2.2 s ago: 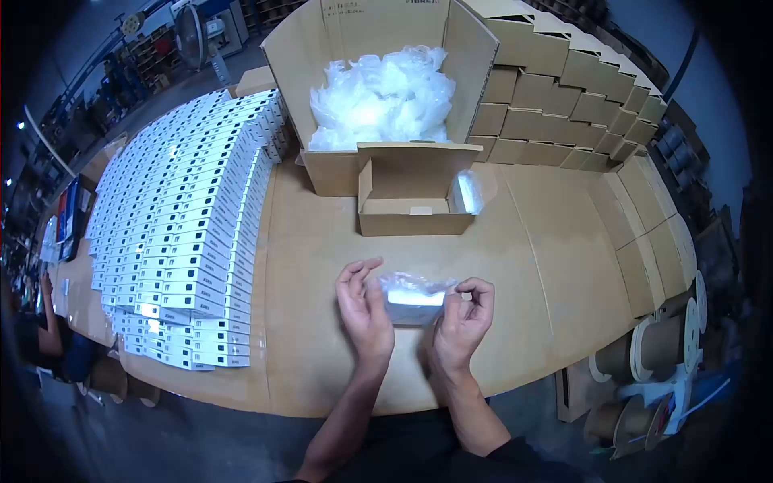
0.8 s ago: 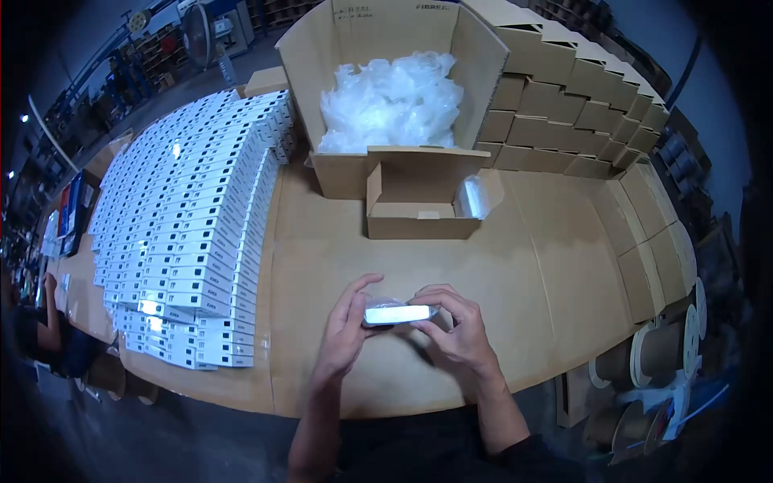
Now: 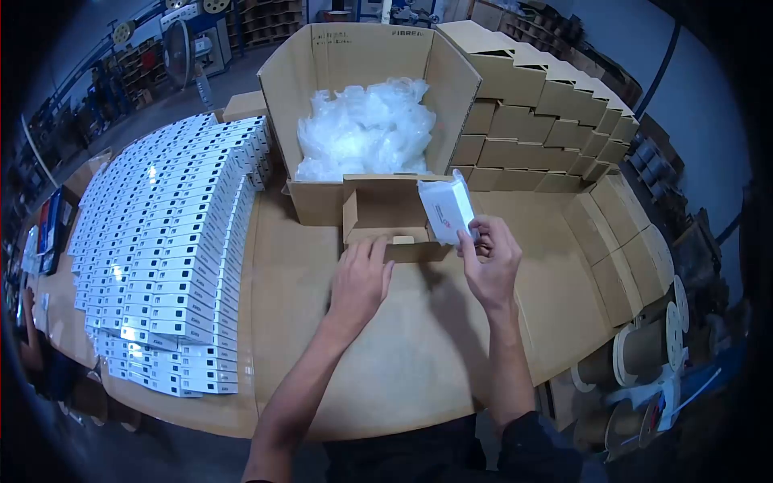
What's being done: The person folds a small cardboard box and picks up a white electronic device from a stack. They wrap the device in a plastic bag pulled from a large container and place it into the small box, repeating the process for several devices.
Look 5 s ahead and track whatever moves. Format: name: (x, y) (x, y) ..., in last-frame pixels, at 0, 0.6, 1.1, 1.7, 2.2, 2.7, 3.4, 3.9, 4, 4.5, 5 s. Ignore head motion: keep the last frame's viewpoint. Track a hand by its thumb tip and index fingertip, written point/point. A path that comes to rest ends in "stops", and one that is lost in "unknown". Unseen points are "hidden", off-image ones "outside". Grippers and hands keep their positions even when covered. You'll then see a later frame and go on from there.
white device wrapped in plastic bag: (447, 210) (439, 213) (434, 219) (430, 220) (436, 223) stops
white electronic device: hidden hidden hidden hidden (174, 340) (166, 340) (260, 305) (421, 107) (416, 82) (393, 71) (420, 156)
clear plastic bag: hidden hidden hidden hidden hidden hidden hidden hidden hidden (368, 65) (388, 180)
left hand: (391, 266)/(386, 238) (384, 283)/(401, 251) (376, 285)/(402, 253) (378, 283)/(400, 251) (311, 349)/(311, 328) (182, 358)/(168, 333) (274, 351)/(273, 339) (345, 117)/(342, 108) (349, 90)/(347, 84) (357, 61)/(353, 62) (391, 176)/(382, 156)
right hand: (462, 235)/(470, 225) (443, 224)/(452, 220) (437, 228)/(445, 228) (439, 233)/(443, 215) (367, 257)/(361, 237) (208, 336)/(171, 307) (282, 321)/(262, 292) (418, 124)/(405, 120) (410, 98)/(399, 90) (364, 78)/(374, 76) (411, 186)/(421, 195)

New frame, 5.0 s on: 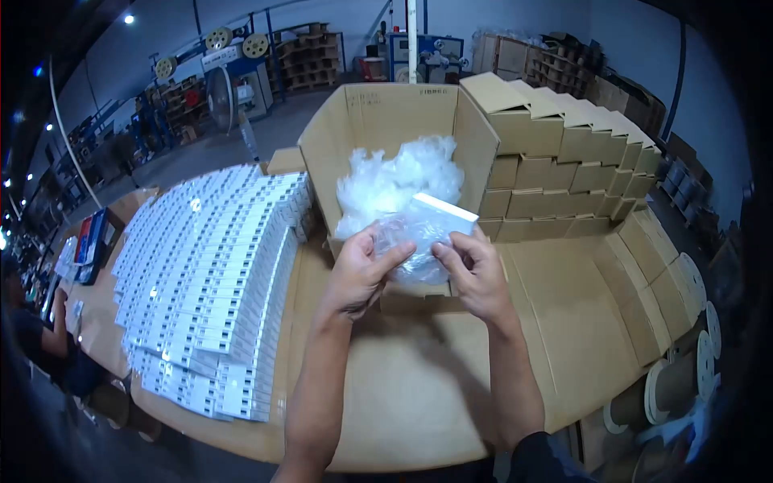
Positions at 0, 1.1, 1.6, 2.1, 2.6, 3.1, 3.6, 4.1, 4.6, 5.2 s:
white electronic device: (442, 222) (446, 355) (438, 374) (453, 351) (440, 368) (451, 365) (442, 318) (422, 349) (412, 361) (415, 354)
clear plastic bag: (413, 245) (421, 387) (401, 372) (411, 369) (412, 386) (405, 364) (417, 382) stops
left hand: (414, 243)/(408, 223) (397, 367)/(403, 363) (361, 351)/(381, 354) (405, 364)/(395, 354) (403, 342)/(397, 335) (422, 393)/(408, 364) (421, 402)/(409, 376) (414, 398)/(400, 373) (401, 386)/(398, 363) (384, 374)/(388, 373)
right hand: (433, 250)/(443, 257) (437, 376)/(436, 374) (424, 392)/(427, 393) (435, 376)/(439, 369) (436, 388)/(439, 384) (439, 382)/(440, 377) (462, 328)/(488, 311) (434, 343)/(449, 327) (417, 343)/(427, 331) (422, 340)/(437, 337)

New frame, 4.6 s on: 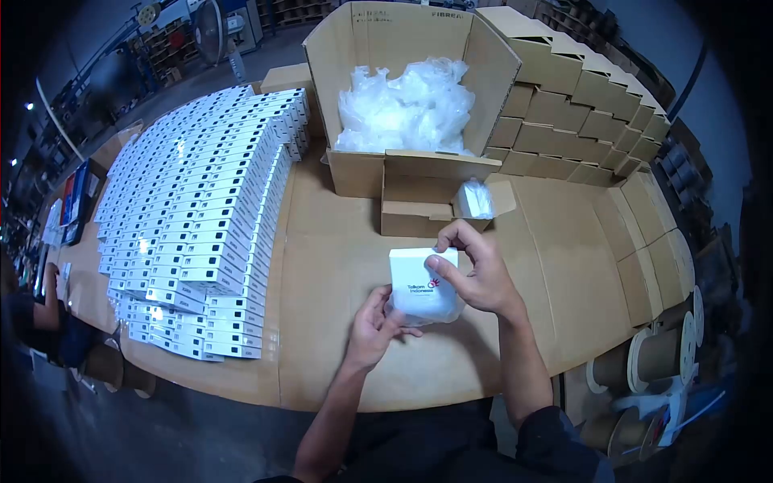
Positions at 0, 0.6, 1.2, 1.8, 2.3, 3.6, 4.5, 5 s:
white electronic device: (424, 283) (424, 277) (400, 276) (402, 295) (402, 297) (412, 305) (413, 298) (414, 306)
clear plastic bag: (425, 308) (422, 314) (396, 303) (400, 310) (400, 310) (413, 302) (414, 295) (412, 307)
left hand: (407, 313)/(403, 288) (388, 299)/(391, 298) (363, 288)/(368, 288) (388, 295)/(365, 283) (364, 285)/(363, 287) (374, 279)/(392, 274) (379, 285)/(389, 281) (370, 284)/(387, 286)
right hand: (431, 262)/(440, 249) (434, 259)/(449, 258) (437, 294)/(435, 286) (431, 293)/(431, 289) (436, 297)/(434, 292) (417, 309)/(425, 281) (456, 288)/(452, 279) (426, 316)/(427, 294)

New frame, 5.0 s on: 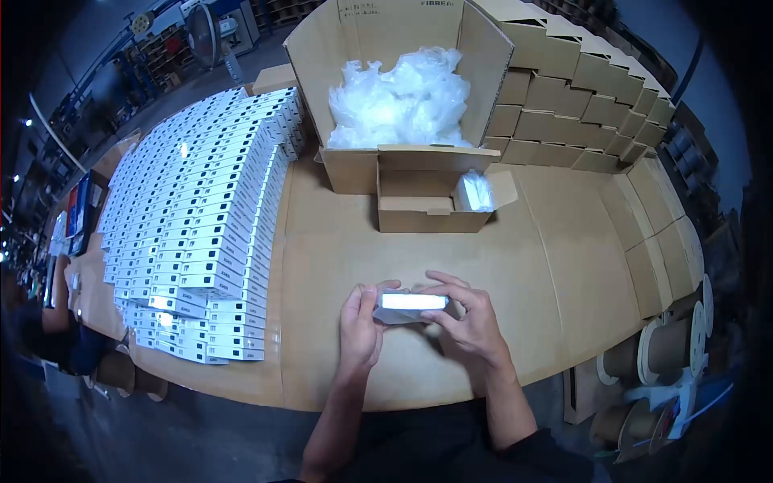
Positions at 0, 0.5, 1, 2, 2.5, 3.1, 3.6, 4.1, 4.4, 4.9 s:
white electronic device: (412, 305) (422, 305) (431, 263) (461, 189) (458, 192) stops
clear plastic bag: (409, 307) (418, 307) (425, 262) (462, 186) (458, 190) stops
white electronic device: hidden hidden hidden hidden (203, 294) (201, 294) (213, 312) (370, 213) (445, 114) (423, 50)
left hand: (367, 283)/(385, 285) (408, 314)/(403, 291) (409, 278)/(396, 237) (383, 250)/(383, 211) (363, 273)/(342, 226) (211, 319)/(195, 289) (208, 337)/(200, 321) (359, 259)/(359, 234) (361, 105)/(362, 93) (373, 68)/(363, 70)
right hand: (424, 315)/(424, 293) (438, 314)/(434, 289) (463, 276)/(463, 271) (462, 196)/(468, 190) (466, 206)/(474, 180) (233, 290)/(196, 263) (256, 294)/(218, 253) (379, 214)/(365, 211) (448, 121)/(435, 117) (407, 58)/(407, 52)

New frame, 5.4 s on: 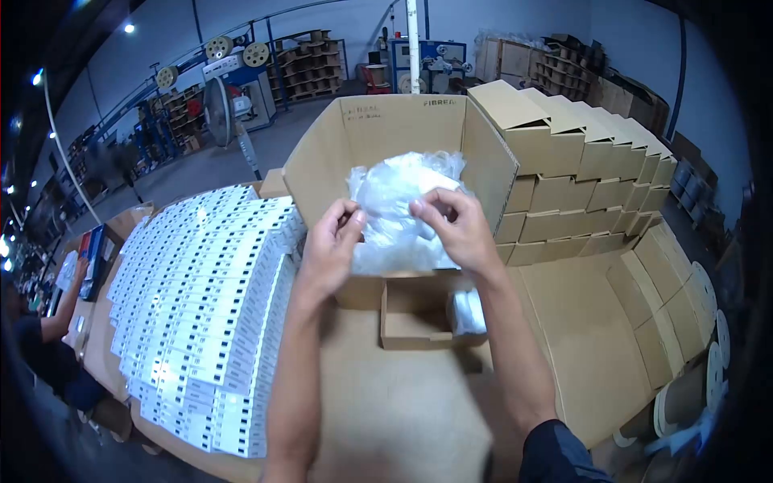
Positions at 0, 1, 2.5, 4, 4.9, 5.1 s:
white electronic device: (440, 205) (422, 397) (449, 400) (449, 415) (441, 420) (441, 419)
clear plastic bag: (391, 203) (398, 420) (407, 431) (408, 434) (402, 436) (399, 429)
left hand: (364, 217)/(365, 212) (368, 400)/(383, 405) (362, 412)/(359, 414) (414, 427)/(391, 416) (389, 410)/(383, 409) (352, 401)/(350, 385)
right hand: (407, 210)/(413, 216) (412, 427)/(414, 425) (439, 419)/(436, 425) (434, 434)/(440, 432) (427, 444)/(433, 439) (432, 440)/(436, 436)

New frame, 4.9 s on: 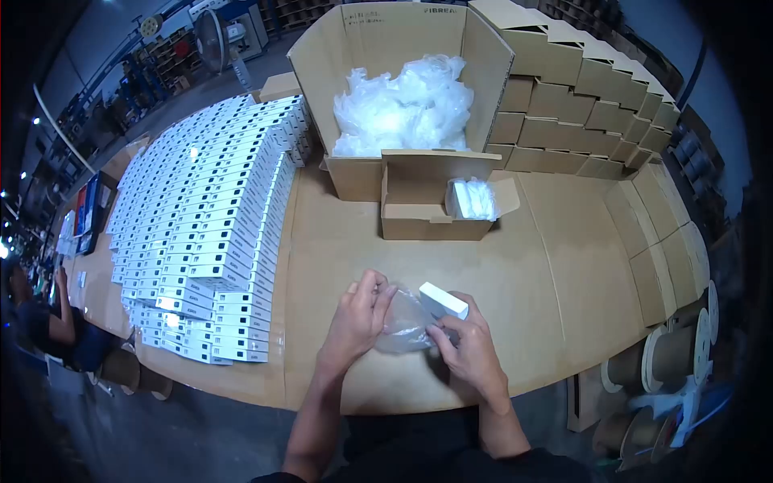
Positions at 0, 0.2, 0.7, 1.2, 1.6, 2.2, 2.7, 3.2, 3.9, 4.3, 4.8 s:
white electronic device: (442, 307) (442, 306) (476, 277) (422, 268) (404, 282) (399, 296) (399, 299) (411, 303) (408, 304) (413, 300) (416, 264)
clear plastic bag: (403, 320) (400, 314) (400, 303) (401, 314) (401, 310) (396, 305) (398, 296) (408, 300) (404, 299) (409, 300) (410, 263)
left hand: (390, 289)/(384, 290) (353, 276)/(350, 263) (415, 328)/(394, 297) (411, 328)/(388, 294) (383, 312)/(389, 291) (359, 292)/(378, 275) (354, 287)/(370, 268) (389, 292)/(398, 288) (369, 281)/(375, 263) (400, 312)/(396, 269) (402, 288)/(392, 245)
right hand: (429, 331)/(435, 326) (434, 326)/(438, 324) (476, 294)/(473, 277) (440, 269)/(457, 251) (417, 259)/(423, 251) (433, 287)/(429, 285) (420, 303)/(427, 272) (426, 297)/(417, 291) (419, 315)/(418, 292) (430, 312)/(424, 290) (450, 283)/(446, 277)

